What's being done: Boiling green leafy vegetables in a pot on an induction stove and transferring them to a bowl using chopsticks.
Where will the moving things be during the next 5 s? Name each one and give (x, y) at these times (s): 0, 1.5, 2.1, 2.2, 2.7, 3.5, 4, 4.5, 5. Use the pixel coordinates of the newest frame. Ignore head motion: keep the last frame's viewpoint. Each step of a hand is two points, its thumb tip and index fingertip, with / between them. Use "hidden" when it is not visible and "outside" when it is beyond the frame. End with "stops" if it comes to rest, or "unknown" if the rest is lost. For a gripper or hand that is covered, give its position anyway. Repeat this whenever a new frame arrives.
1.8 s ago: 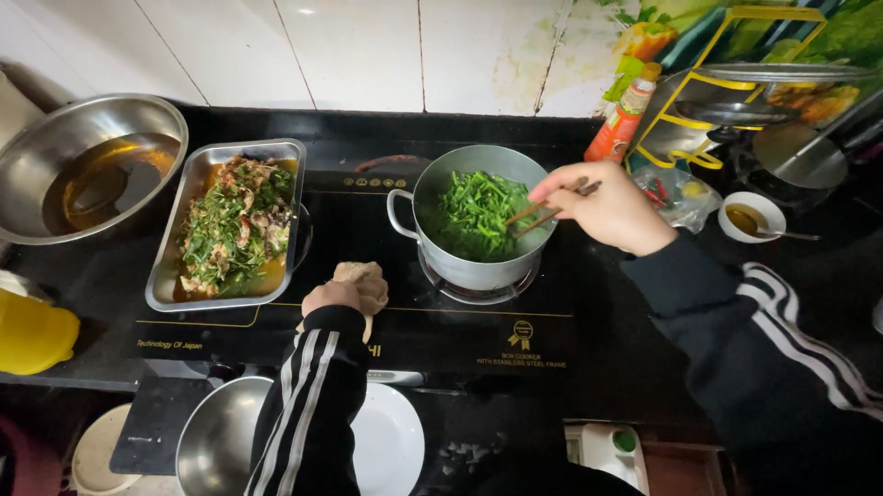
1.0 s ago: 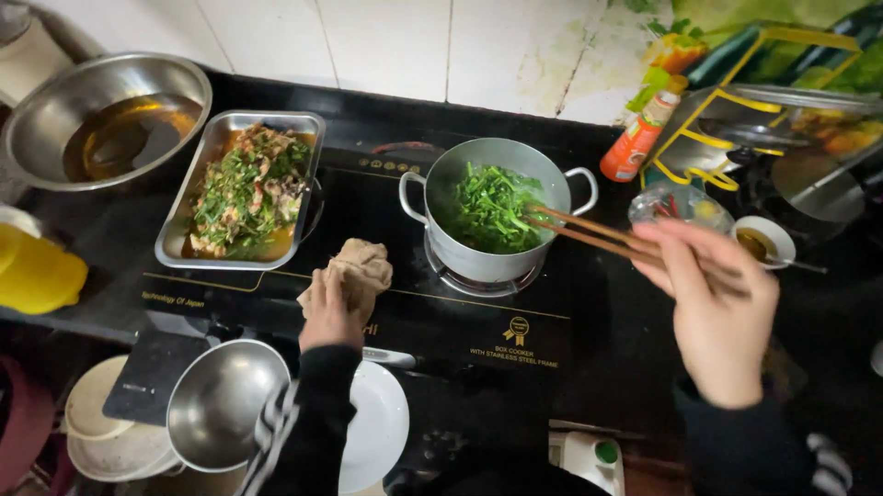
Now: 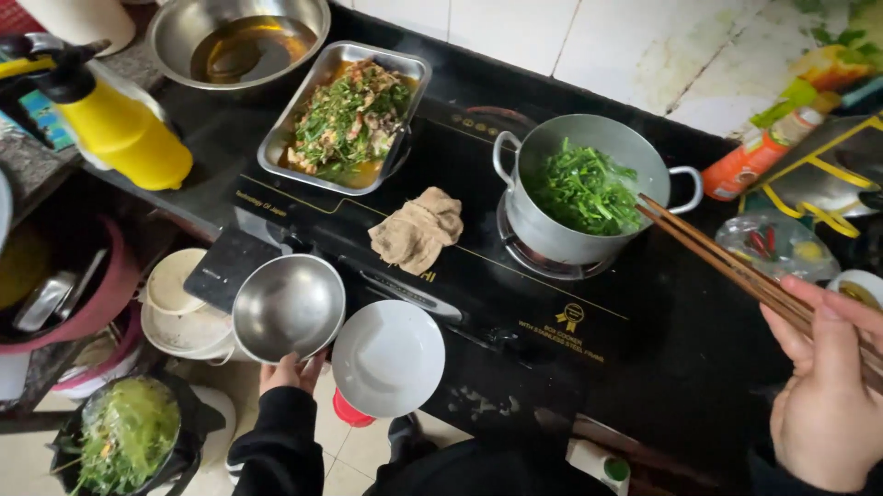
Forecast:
wooden chopsticks: (756, 282) (622, 208) (647, 185) (626, 179) (614, 202) (665, 205) (646, 186) (657, 192) (645, 200)
small steel bowl: (288, 309) (435, 260) (441, 261) (435, 254) (443, 258) (439, 258) (441, 256) (441, 255) (465, 257)
left hand: (297, 358)/(283, 342) (411, 311)/(374, 297) (412, 311)/(382, 296) (406, 304)/(378, 287) (412, 310)/(385, 293) (409, 323)/(389, 309) (418, 314)/(410, 297) (419, 308)/(404, 286) (434, 310)/(411, 275)
right hand: (838, 303)/(822, 298) (632, 204)/(611, 200) (666, 177)/(642, 169) (638, 173)/(618, 168) (632, 192)/(606, 188) (652, 192)/(631, 179) (630, 172)/(616, 155) (662, 172)/(636, 178) (666, 181)/(660, 187)

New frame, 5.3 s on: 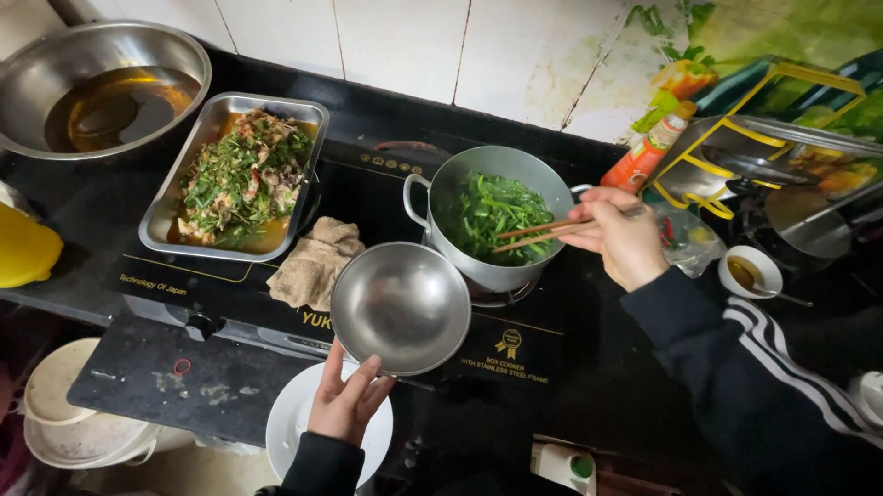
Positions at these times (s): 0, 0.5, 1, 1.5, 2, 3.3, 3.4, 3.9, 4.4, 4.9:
wooden chopsticks: (563, 227) (591, 241) (631, 208) (664, 165) (708, 114) (565, 204) (550, 214) (574, 222) (662, 185) (693, 174)
small steel bowl: (400, 309) (396, 308) (402, 303) (397, 270) (427, 226) (382, 282) (384, 282) (379, 283) (397, 270) (425, 250)
green leafy vegetables: (499, 216) (496, 218) (509, 198) (527, 134) (536, 78) (398, 287) (400, 287) (396, 287) (523, 159) (528, 137)
left hand: (376, 362)/(346, 325) (367, 369)/(340, 326) (367, 365)/(348, 321) (350, 314)/(332, 288) (404, 233)/(359, 228) (332, 333)/(337, 309) (335, 333)/(339, 308) (334, 335)/(338, 308) (347, 316)/(351, 289) (382, 289)/(367, 271)
right hand: (589, 202)/(583, 201) (633, 225)/(642, 223) (676, 209)/(696, 199) (733, 165)/(762, 160) (800, 122)/(851, 107) (592, 181)/(596, 178) (572, 195)/(568, 194) (590, 212)/(581, 210) (721, 156)/(721, 173) (743, 162)/(758, 169)

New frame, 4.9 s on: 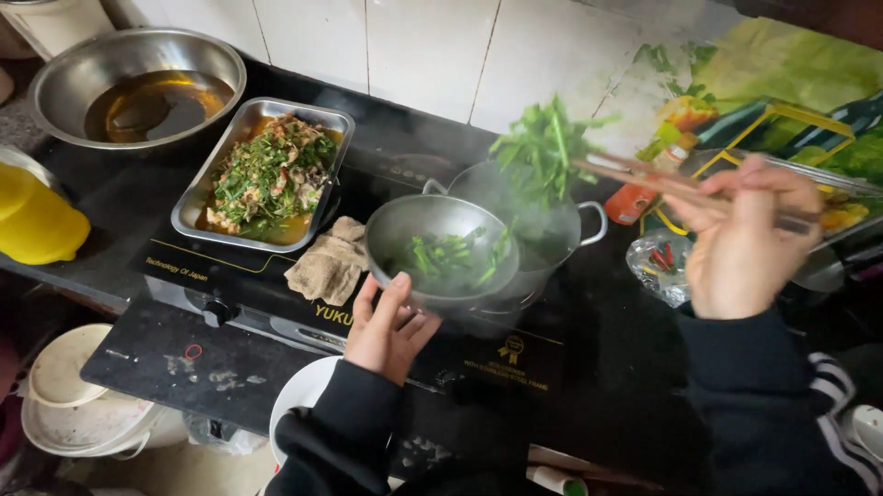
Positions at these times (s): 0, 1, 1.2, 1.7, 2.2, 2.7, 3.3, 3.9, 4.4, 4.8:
wooden chopsticks: (693, 192) (678, 249) (642, 245) (636, 275) (585, 260) (657, 217) (575, 225) (567, 240) (569, 251) (554, 262)
small steel bowl: (441, 251) (462, 233) (472, 237) (466, 243) (473, 251) (424, 260) (379, 295) (398, 297) (404, 298) (396, 286)
green leafy vegetables: (544, 152) (460, 238) (469, 244) (464, 250) (469, 257) (424, 263) (385, 296) (402, 299) (408, 301) (402, 288)
left hand: (401, 282)/(384, 268) (437, 275)/(405, 253) (444, 282)/(411, 258) (437, 291)/(410, 264) (446, 302)/(412, 271) (391, 313)/(376, 280) (346, 345)/(341, 317) (364, 345)/(356, 317) (368, 348)/(362, 318) (356, 336)/(353, 324)
right hand: (738, 183)/(751, 189) (708, 222)/(694, 232) (672, 228)/(658, 240) (666, 267)/(656, 281) (630, 253)/(632, 252) (686, 203)/(663, 212) (565, 210)/(551, 210) (571, 217)/(552, 211) (576, 237)/(556, 243) (562, 287)/(551, 293)

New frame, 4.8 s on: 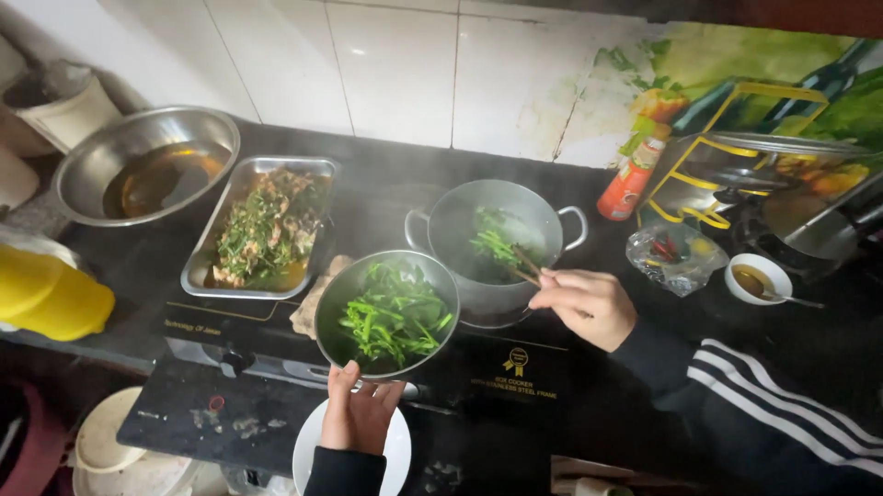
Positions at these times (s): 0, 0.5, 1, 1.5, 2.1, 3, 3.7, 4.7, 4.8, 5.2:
wooden chopsticks: (533, 269) (543, 238) (557, 221) (529, 260) (596, 196) (568, 231) (507, 243) (588, 215) (584, 220) (602, 196)
small steel bowl: (388, 313) (396, 300) (424, 283) (461, 258) (400, 299) (385, 346) (399, 321) (413, 299) (415, 300) (420, 292)
green leafy vegetables: (395, 314) (401, 302) (424, 284) (448, 259) (400, 299) (390, 344) (403, 319) (416, 299) (418, 302) (421, 291)
left hand: (354, 366)/(352, 355) (363, 351)/(363, 328) (390, 325)/(378, 301) (435, 315)/(407, 279) (369, 358)/(362, 335) (364, 397)/(355, 378) (370, 370)/(364, 352) (378, 348)/(374, 331) (381, 348)/(374, 334) (390, 340)/(381, 318)
right hand: (544, 292)/(534, 299) (556, 270)/(540, 286) (573, 262)/(553, 276) (563, 278)/(551, 309) (605, 180)/(584, 181) (571, 202)/(552, 201) (520, 221)/(506, 217) (633, 198)/(632, 190) (629, 203)/(629, 195) (665, 167)/(667, 173)

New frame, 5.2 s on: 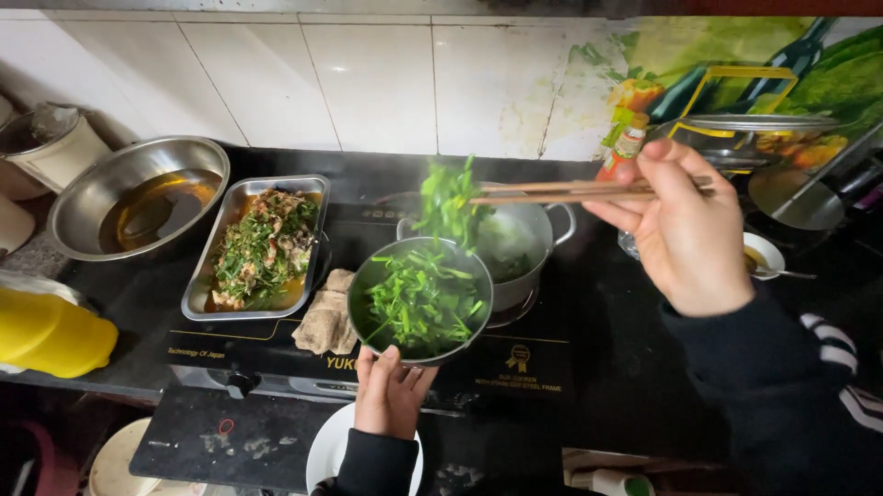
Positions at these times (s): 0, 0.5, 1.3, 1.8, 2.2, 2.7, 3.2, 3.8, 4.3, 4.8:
wooden chopsticks: (586, 192) (512, 298) (451, 284) (482, 278) (455, 290) (553, 190) (544, 223) (522, 236) (510, 252) (555, 224)
small steel bowl: (419, 300) (423, 296) (430, 312) (425, 310) (434, 316) (403, 327) (381, 364) (388, 346) stops
green leafy vegetables: (421, 299) (408, 297) (417, 319) (413, 316) (427, 320) (403, 327) (384, 364) (390, 346) stops
left hand: (393, 350)/(383, 329) (403, 347)/(377, 327) (407, 367)/(377, 340) (405, 366)/(372, 339) (413, 370)/(380, 341) (376, 387)/(361, 356) (359, 416)/(347, 393) (309, 414)/(353, 390) (301, 422)/(334, 405) (316, 423)/(345, 406)
right hand: (644, 159)/(646, 164) (541, 278)/(523, 298) (480, 263)/(456, 272) (500, 260)/(477, 260) (464, 273)/(440, 260) (563, 165)/(543, 147) (536, 201)/(525, 199) (560, 204)/(546, 190) (521, 226)/(514, 213) (608, 201)/(599, 190)

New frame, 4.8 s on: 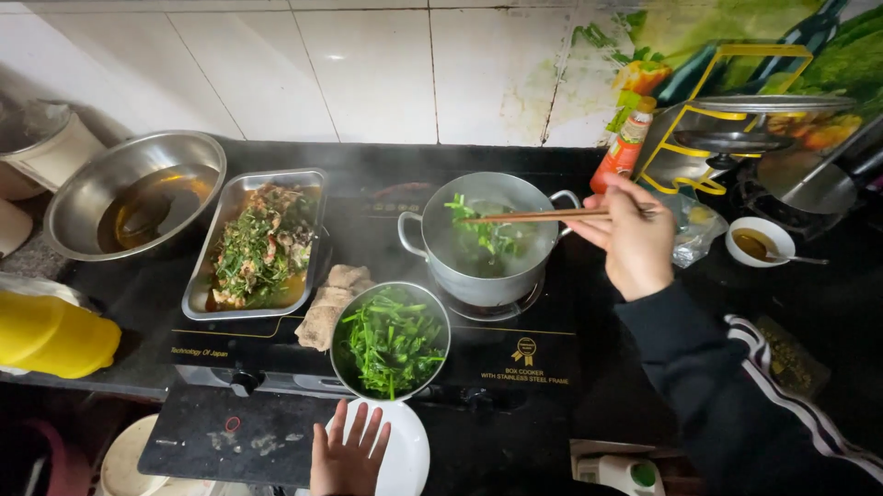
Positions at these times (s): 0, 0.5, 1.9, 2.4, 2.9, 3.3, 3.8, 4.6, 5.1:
wooden chopsticks: (555, 215) (553, 217) (510, 228) (533, 231) (558, 218) (491, 261) (528, 224) (494, 236) (529, 223)
left hand: (316, 421)/(346, 402) (328, 412)/(355, 390) (461, 404)/(491, 412) (468, 404)/(494, 401) (399, 439)/(403, 436) (324, 425)/(334, 411) (306, 455)/(312, 443) (308, 460)/(312, 444) (315, 448)/(321, 439)
right hand: (610, 191)/(601, 179) (606, 188)/(596, 172) (527, 208)/(510, 197) (547, 201)/(537, 188) (594, 188)/(587, 169) (526, 234)/(515, 206) (548, 199)/(534, 184) (502, 210)/(487, 206) (545, 197)/(539, 181)

